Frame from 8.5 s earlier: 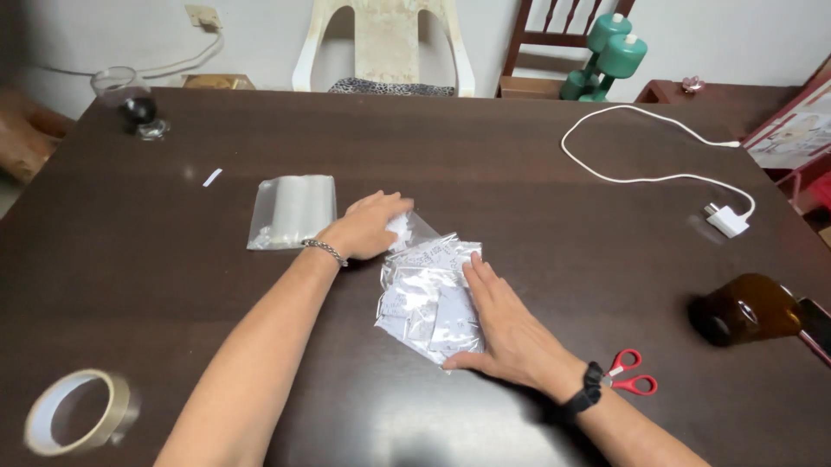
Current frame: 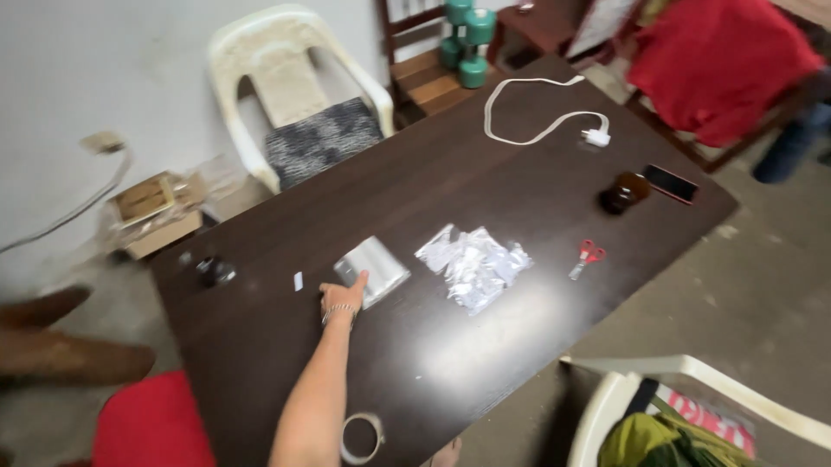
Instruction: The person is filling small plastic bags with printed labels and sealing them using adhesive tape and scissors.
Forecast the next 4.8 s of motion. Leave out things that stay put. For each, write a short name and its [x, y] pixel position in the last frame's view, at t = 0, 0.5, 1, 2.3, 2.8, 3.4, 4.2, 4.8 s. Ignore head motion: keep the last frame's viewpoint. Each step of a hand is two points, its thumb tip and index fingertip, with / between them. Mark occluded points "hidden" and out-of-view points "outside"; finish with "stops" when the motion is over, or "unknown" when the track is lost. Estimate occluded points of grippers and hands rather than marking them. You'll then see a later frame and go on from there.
pack of empty clear plastic bags: [373, 270] [370, 259] [550, 383] outside hidden hidden hidden hidden
green backpack: [669, 444] [669, 444] [669, 444] outside outside outside outside outside
left hand: [365, 272]/[324, 288] [378, 260]/[359, 264] [563, 405]/[521, 396] outside outside outside outside outside

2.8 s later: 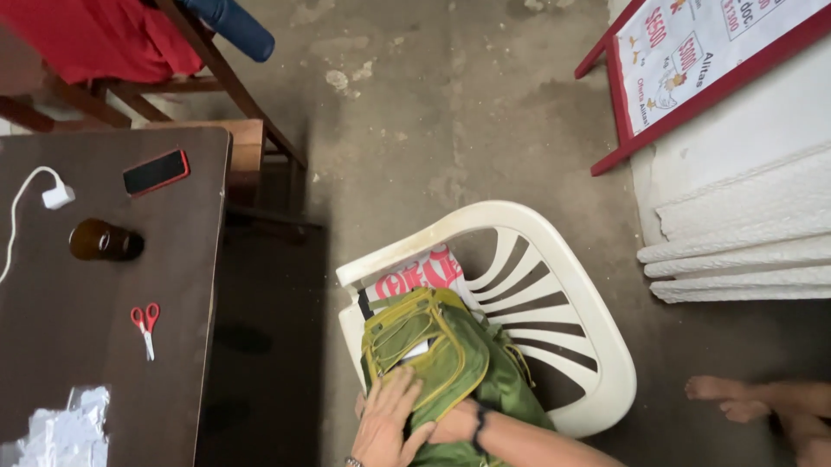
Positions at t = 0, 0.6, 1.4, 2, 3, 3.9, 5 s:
green backpack: [448, 376] [452, 396] [454, 396] [453, 398] [448, 422] [454, 406] [444, 401]
left hand: [433, 423]/[421, 380] [397, 428]/[385, 439] [394, 456]/[391, 445] [399, 446]/[398, 440] [392, 447]/[383, 451] [396, 450]/[391, 451] [483, 416]/[485, 417]
right hand: [417, 462]/[416, 436] [410, 455]/[420, 436] [402, 445]/[406, 457] [396, 454]/[402, 443] [415, 464]/[419, 466] [500, 372]/[504, 370] [456, 315]/[456, 310]

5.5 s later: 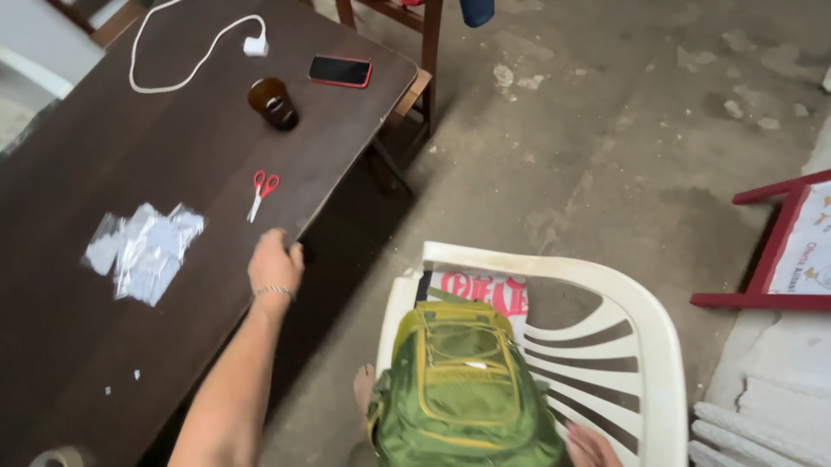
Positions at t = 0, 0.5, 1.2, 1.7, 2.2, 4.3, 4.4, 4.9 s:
red-handled scissors: [261, 193] [306, 226] [464, 414] hidden hidden hidden hidden hidden
roll of clear adhesive tape: [58, 459] hidden hidden hidden hidden [34, 464] [42, 438] [39, 375]
green backpack: [465, 396] [465, 396] [460, 413] [464, 420] [466, 419] [375, 390] stops
left hand: [299, 246]/[290, 236] [305, 229]/[299, 215] [461, 416]/[469, 418] [479, 383]/[476, 380] [439, 373]/[440, 368] [71, 463]/[75, 462] [69, 450]/[73, 444] [72, 380]/[70, 379]
right hand: [562, 436]/[566, 421] [574, 433]/[575, 430] [480, 392]/[486, 365] [484, 411]/[502, 352] [489, 406]/[492, 374] [310, 443]/[306, 457] [276, 446]/[274, 460] [289, 432]/[288, 442]

